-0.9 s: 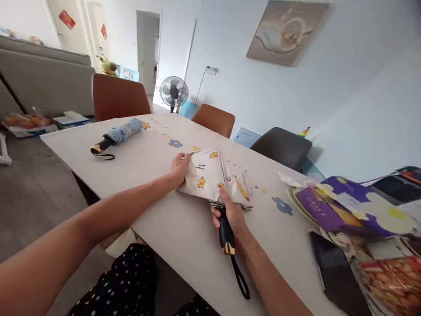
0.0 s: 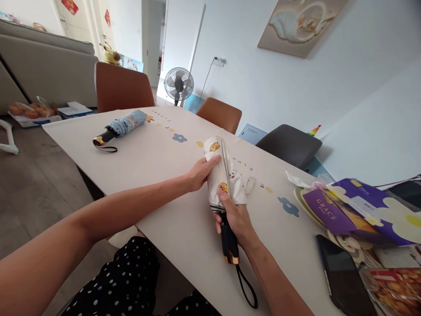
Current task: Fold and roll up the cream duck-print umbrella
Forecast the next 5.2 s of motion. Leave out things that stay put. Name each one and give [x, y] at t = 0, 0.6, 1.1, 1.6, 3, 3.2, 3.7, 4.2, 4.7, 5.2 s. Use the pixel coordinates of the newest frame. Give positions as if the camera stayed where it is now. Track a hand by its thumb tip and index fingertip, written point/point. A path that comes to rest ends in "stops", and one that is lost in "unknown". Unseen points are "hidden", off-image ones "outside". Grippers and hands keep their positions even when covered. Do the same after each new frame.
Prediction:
cream duck-print umbrella: [221, 187] [215, 187] [219, 189] [217, 190] [223, 184] [226, 183] [226, 183] [232, 187] [224, 190] [222, 189]
left hand: [223, 155]/[225, 160] [215, 150]/[223, 158] [213, 155]/[213, 149] [247, 197]/[253, 199] [188, 160]/[192, 164] [186, 160]/[191, 163] [184, 158]/[192, 160] [236, 168]/[231, 166] [225, 154]/[228, 160] [222, 151]/[228, 158]
right hand: [219, 189]/[218, 193] [213, 191]/[197, 196] [218, 184]/[208, 195] [221, 186]/[211, 197] [232, 181]/[216, 195] [227, 184]/[225, 192] [220, 194]/[224, 195] [222, 196]/[223, 200] [216, 201]/[219, 205] [217, 196]/[211, 190]

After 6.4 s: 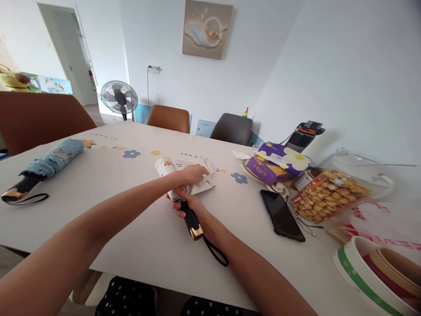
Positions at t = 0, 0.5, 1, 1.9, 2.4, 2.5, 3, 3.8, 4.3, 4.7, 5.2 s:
cream duck-print umbrella: [180, 188] [182, 183] [194, 177] [201, 172] [189, 177] [188, 178] [186, 179] [189, 180] [183, 182] [184, 187] [194, 187]
left hand: [204, 179]/[209, 176] [205, 160]/[210, 162] [168, 166]/[168, 165] [168, 168]/[163, 169] [168, 143]/[169, 152] [169, 142]/[169, 153] [165, 149]/[162, 157] [185, 155]/[189, 159] [182, 158]/[186, 159] [185, 162]/[189, 168] [193, 165]/[196, 159]
right hand: [177, 187]/[175, 192] [177, 187]/[175, 188] [192, 180]/[192, 185] [200, 181]/[203, 182] [188, 191]/[191, 179] [187, 192]/[191, 179] [187, 191]/[187, 188] [183, 196]/[186, 188] [180, 192]/[184, 179] [176, 194]/[178, 190] [185, 186]/[184, 191]

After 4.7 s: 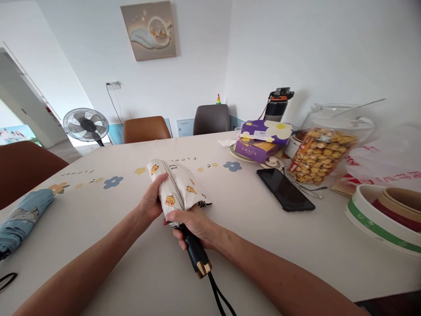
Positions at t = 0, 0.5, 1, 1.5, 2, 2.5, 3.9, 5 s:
cream duck-print umbrella: [176, 201] [187, 197] [187, 197] [188, 196] [182, 191] [186, 189] [164, 206] [178, 205]
left hand: [168, 173]/[177, 177] [178, 174]/[179, 166] [210, 181]/[216, 182] [173, 172]/[176, 167] [146, 190]/[148, 186] [154, 195]/[159, 199] [140, 175]/[151, 172] [199, 184]/[206, 183]
right hand: [167, 216]/[169, 207] [176, 201]/[178, 205] [176, 204]/[180, 206] [176, 202]/[178, 205] [183, 194]/[182, 203] [185, 193]/[194, 201] [157, 232]/[161, 225] [169, 211]/[173, 216]

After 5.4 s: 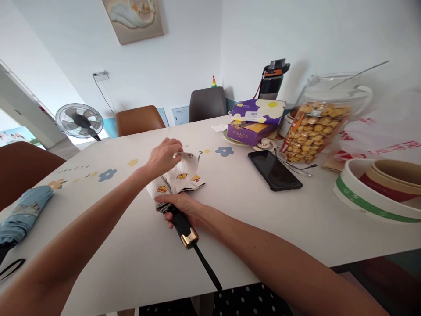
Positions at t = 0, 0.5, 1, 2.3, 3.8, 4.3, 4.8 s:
left hand: [178, 156]/[182, 155] [127, 180]/[124, 178] [135, 190]/[134, 186] [135, 162]/[131, 157] unknown
right hand: [155, 199]/[160, 201] [155, 202]/[160, 203] [172, 171]/[169, 190] [159, 196]/[167, 195] [158, 196]/[164, 199] stops

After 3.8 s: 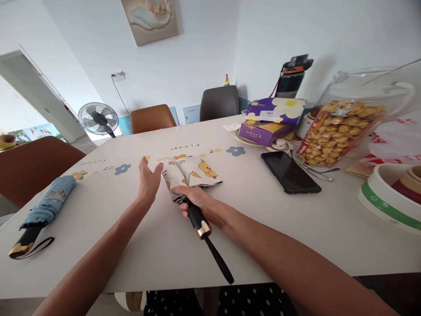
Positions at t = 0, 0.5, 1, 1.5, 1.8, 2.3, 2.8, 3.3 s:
right hand: [170, 190]/[175, 194] [172, 191]/[176, 192] [171, 189]/[175, 192] [172, 187]/[174, 189] [184, 168]/[181, 184] [179, 185]/[189, 186] [176, 197]/[178, 192] [174, 204]/[179, 197]

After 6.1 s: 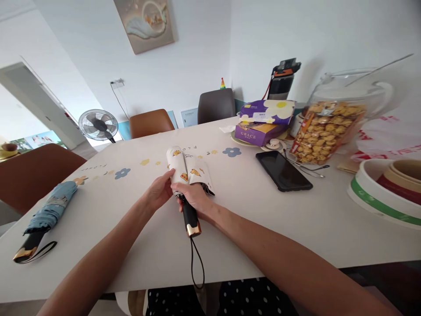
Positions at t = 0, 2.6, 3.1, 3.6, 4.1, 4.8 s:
cream duck-print umbrella: [184, 179] [170, 209] [174, 224] [178, 235] [182, 231] [187, 232]
left hand: [175, 171]/[182, 174] [175, 187]/[184, 186] unknown
right hand: [171, 186]/[175, 186] [163, 200]/[173, 193] [193, 258]/[172, 208] [200, 260]/[171, 201] [203, 236]/[197, 216] [195, 251]/[189, 214]

